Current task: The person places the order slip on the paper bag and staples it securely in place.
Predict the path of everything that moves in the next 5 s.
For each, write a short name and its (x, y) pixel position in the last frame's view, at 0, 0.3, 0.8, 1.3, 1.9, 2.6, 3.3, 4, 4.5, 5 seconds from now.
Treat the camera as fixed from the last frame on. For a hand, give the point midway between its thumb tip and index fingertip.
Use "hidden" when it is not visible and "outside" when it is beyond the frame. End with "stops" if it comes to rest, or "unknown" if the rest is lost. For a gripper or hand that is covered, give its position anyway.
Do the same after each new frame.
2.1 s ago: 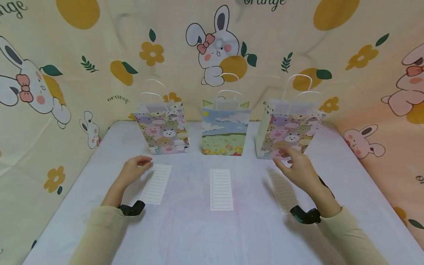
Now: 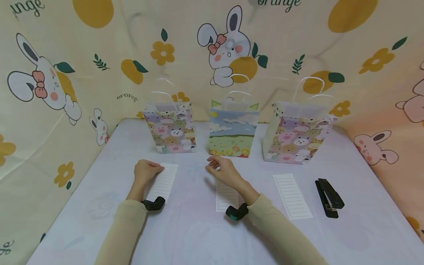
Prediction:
white lined order slip: (164, 183) (164, 182) (164, 182) (163, 179) (166, 172) (169, 151) (170, 136) (172, 133) stops
left hand: (165, 168) (165, 164) (165, 164) (163, 160) (162, 153) (161, 134) (163, 122) (164, 120) stops
right hand: (210, 164) (206, 166) (204, 167) (199, 153) (197, 128) (193, 118) (194, 121) (195, 114) (184, 116) (183, 117)

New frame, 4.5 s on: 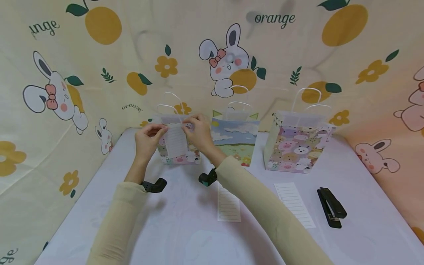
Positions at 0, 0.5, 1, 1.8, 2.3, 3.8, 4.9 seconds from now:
right hand: (186, 125) (185, 125) (185, 125) (185, 127) (194, 127) (273, 160) (336, 192)

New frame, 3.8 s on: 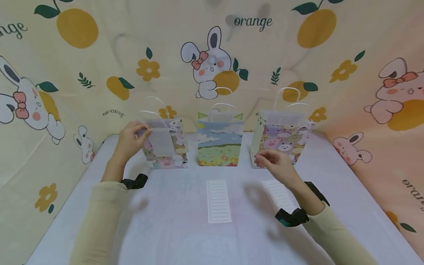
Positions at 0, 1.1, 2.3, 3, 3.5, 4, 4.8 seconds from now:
black stapler: (318, 194) (318, 194) (313, 198) (311, 199) (311, 199) (306, 194) (287, 186)
right hand: (259, 158) (318, 185) (321, 197) (315, 197) (314, 196) (309, 190) (291, 184)

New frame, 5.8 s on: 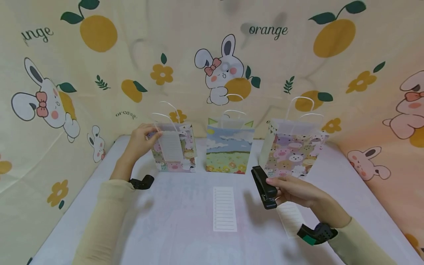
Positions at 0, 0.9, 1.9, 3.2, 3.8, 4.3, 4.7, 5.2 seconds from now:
black stapler: (264, 187) (241, 167) (204, 150) (163, 135) stops
right hand: (269, 184) (243, 169) (207, 153) (166, 145) (168, 137) (168, 135) (168, 135) (168, 138)

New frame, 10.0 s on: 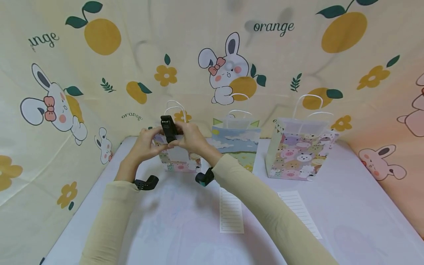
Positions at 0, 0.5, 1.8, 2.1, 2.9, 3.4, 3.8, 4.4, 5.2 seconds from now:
white lined order slip: (177, 153) (178, 153) (178, 154) (178, 153) (180, 152) (174, 146) (178, 144) stops
black stapler: (169, 129) (169, 128) (169, 131) (169, 131) (175, 130) (182, 144) (195, 157) (213, 163) (234, 167)
left hand: (174, 138) (174, 138) (174, 140) (172, 138) (171, 133) (172, 132) (171, 132) (169, 129) (169, 135)
right hand: (173, 136) (174, 137) (174, 136) (173, 135) (177, 135) (182, 149) (194, 163) (211, 170) (232, 173)

